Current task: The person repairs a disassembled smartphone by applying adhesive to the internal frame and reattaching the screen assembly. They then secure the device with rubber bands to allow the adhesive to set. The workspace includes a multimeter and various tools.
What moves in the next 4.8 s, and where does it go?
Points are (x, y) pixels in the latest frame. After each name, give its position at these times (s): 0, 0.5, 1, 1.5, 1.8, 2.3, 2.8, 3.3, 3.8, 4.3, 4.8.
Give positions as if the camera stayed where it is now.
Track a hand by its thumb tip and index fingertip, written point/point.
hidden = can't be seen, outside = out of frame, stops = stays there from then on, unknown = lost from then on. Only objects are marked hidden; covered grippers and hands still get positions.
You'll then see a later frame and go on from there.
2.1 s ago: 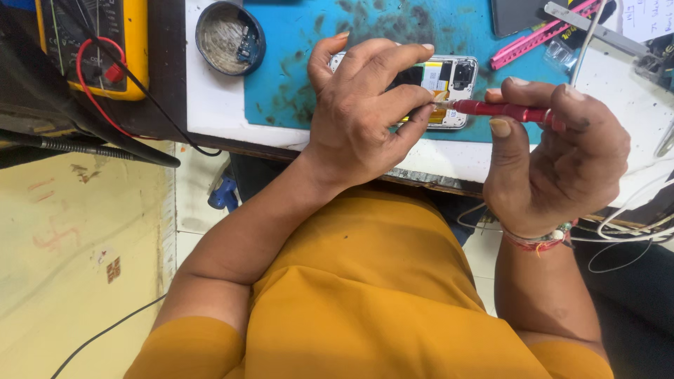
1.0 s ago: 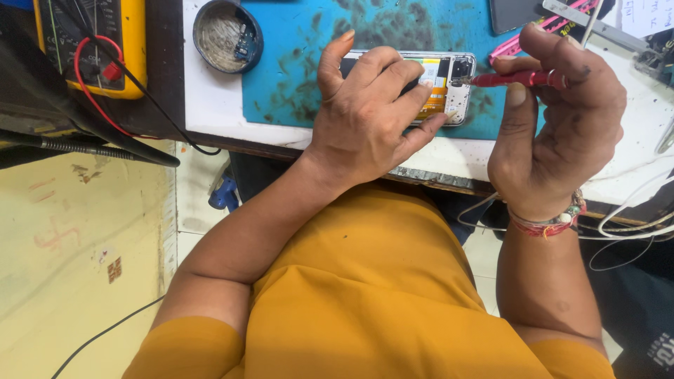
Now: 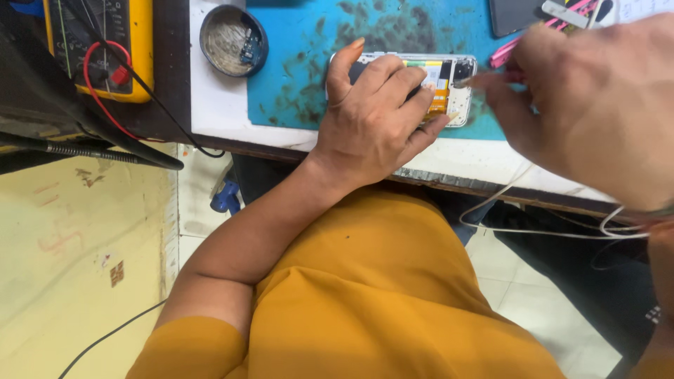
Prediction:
red precision screwdriver: (503, 78) (483, 84) (518, 65) outside (520, 39) (514, 70) (514, 86) (515, 116) (509, 118) (494, 117) (506, 120)
left hand: (437, 119)/(427, 92) (437, 121)/(427, 97) (430, 123)/(423, 99) (429, 117)/(422, 97) (423, 88)/(404, 61) (423, 90)/(419, 84) (431, 107)/(431, 79) (435, 133)/(427, 98) stops
right hand: (495, 87)/(530, 83) (505, 85)/(534, 86) (487, 69)/(524, 52) (459, 18)/outside (540, 36)/(582, 12) (531, 70)/(580, 47) (510, 95)/(581, 61) (518, 119)/(555, 94) (509, 114)/(542, 119) (507, 109)/(555, 128) (504, 125)/(547, 128)

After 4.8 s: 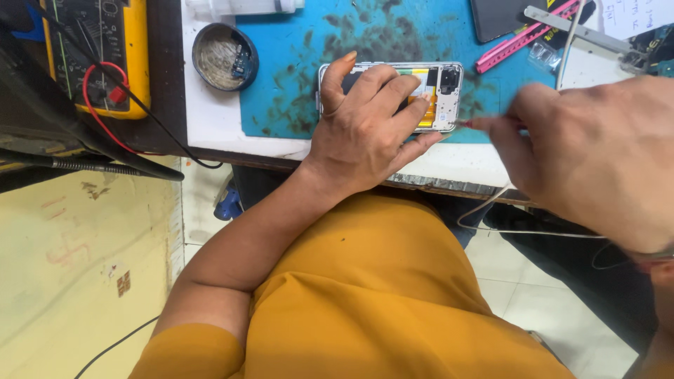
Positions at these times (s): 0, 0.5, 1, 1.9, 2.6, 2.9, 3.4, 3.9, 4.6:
red precision screwdriver: (493, 124) (509, 66) (508, 78) (505, 98) (491, 121) (493, 134) (468, 130) (469, 131) (487, 105)
left hand: (429, 137)/(420, 105) (428, 138)/(420, 108) (434, 143)/(420, 112) (411, 111)/(418, 99) (430, 141)/(419, 103) stops
right hand: (491, 129)/(533, 131) (470, 83)/(497, 83) outside (508, 105)/(557, 81) (492, 122)/(514, 96) (462, 125)/(490, 108) (475, 134)/(517, 138) (474, 131)/(518, 139) (434, 12)/(444, 17)

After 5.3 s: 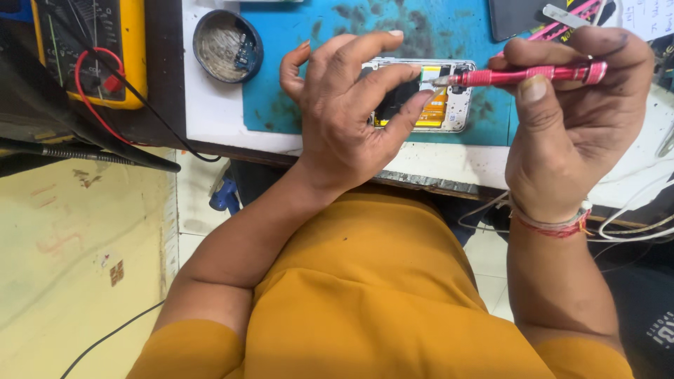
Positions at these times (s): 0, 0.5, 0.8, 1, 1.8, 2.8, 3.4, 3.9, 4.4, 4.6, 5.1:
red precision screwdriver: (518, 76) (519, 94) (519, 99) (515, 101) (497, 115) (518, 87) (500, 89) (512, 81) (492, 84) (521, 46) (519, 64)
left hand: (427, 97)/(411, 75) (417, 104)/(419, 97) (421, 107)/(423, 102) (421, 109)/(422, 105) (418, 113)/(416, 111) (438, 130)/(425, 104) (436, 135)/(424, 107) (443, 131)/(427, 105) (411, 75)/outside (397, 85)/(354, 13) (386, 76)/(355, 25)
right hand: (531, 79)/(576, 55) (526, 102)/(572, 73) (525, 107)/(571, 77) (521, 109)/(568, 81) (493, 114)/(533, 82) (515, 85)/(546, 68) (504, 93)/(530, 82) (505, 92)/(536, 74) (507, 74)/(544, 82) (491, 49)/(509, 49) outside

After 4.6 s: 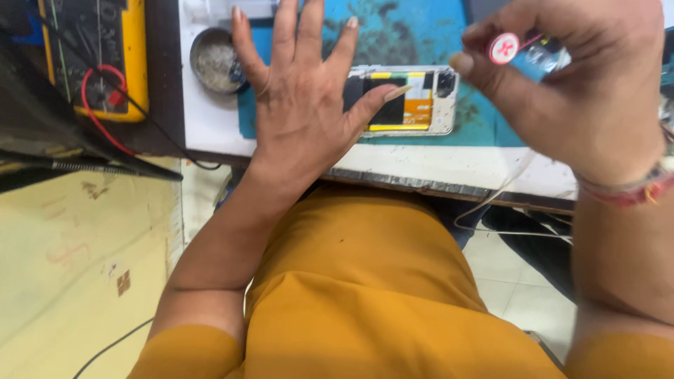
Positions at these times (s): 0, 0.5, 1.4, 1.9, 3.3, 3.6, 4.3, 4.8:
red precision screwdriver: (501, 49) (500, 67) (497, 95) (500, 103) (493, 106) (472, 99) (446, 15) (493, 81)
left hand: (388, 90)/(345, 24) (377, 82)/(345, 35) (424, 101)/(417, 93) (427, 136)/(421, 106) (432, 136)/(421, 109) (430, 132)/(423, 104) (424, 124)/(409, 116) (417, 115)/(408, 111)
right hand: (473, 53)/(489, 53) outside (477, 104)/(546, 63) (493, 102)/(526, 75) (493, 115)/(514, 106) (486, 88)/(522, 95) (494, 8)/(497, 4) (518, 70)/(534, 44)

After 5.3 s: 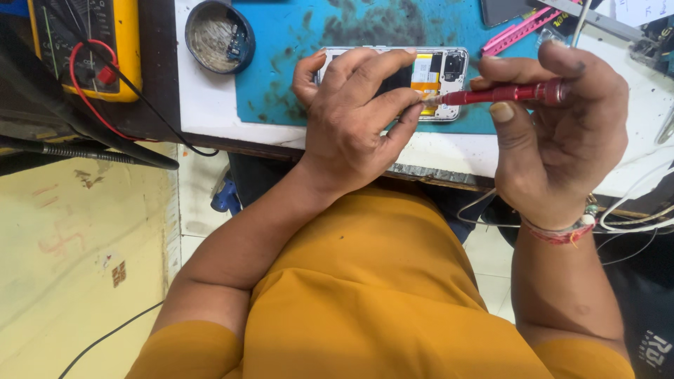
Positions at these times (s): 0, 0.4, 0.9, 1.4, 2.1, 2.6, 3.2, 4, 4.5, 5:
red precision screwdriver: (501, 95) (523, 86) (504, 89) (505, 92) (495, 91) (496, 91) (638, 108) (641, 76) (629, 79) (629, 79)
yellow adhesive tube: hidden hidden hidden hidden hidden hidden hidden hidden outside (413, 87)
left hand: (420, 109)/(414, 99) (434, 131)/(424, 98) (434, 130)/(422, 103) (435, 128)/(426, 99) (464, 173)/(454, 82) (458, 181)/(454, 78) (382, 116)/(367, 26) (293, 4)/outside outside (332, 85)/(363, 75)
right hand: (500, 105)/(553, 66) (527, 92)/(567, 70) (501, 86)/(525, 80) (501, 89)/(545, 101) (514, 95)/(546, 96) (503, 88)/(538, 86) (626, 122)/(641, 119) (609, 113)/(622, 106) (626, 106)/(639, 104) (399, 178)/(436, 90)

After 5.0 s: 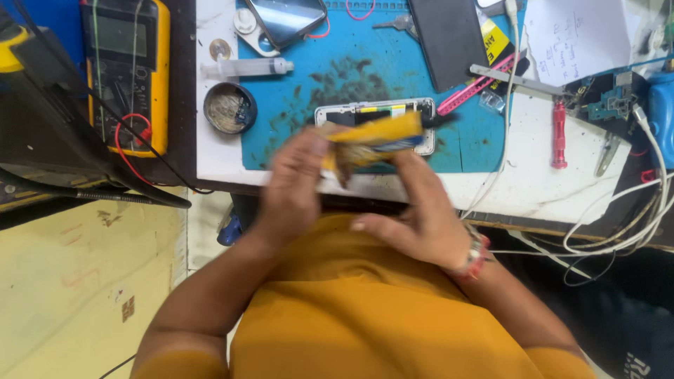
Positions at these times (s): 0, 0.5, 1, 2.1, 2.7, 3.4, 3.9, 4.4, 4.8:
yellow adhesive tube: (374, 140) (407, 169) (397, 167) (357, 86) (448, 88) (470, 142) (427, 177) (342, 119) (320, 144)
left hand: (309, 141)/(334, 132) (361, 178)/(367, 154) (280, 145)/(293, 142) (358, 180)/(344, 176) (360, 181)/(346, 178) (362, 176)/(346, 173) (363, 175)/(347, 174) (331, 171)/(291, 169) (331, 168)/(294, 167)
right hand: (369, 215)/(391, 143) (420, 186)/(409, 168) (404, 176)/(413, 163) (353, 76)/(359, 79) (451, 84)/(459, 80) (473, 140)/(483, 141) (423, 168)/(433, 168) (340, 119)/(348, 110) (339, 151)/(323, 143)

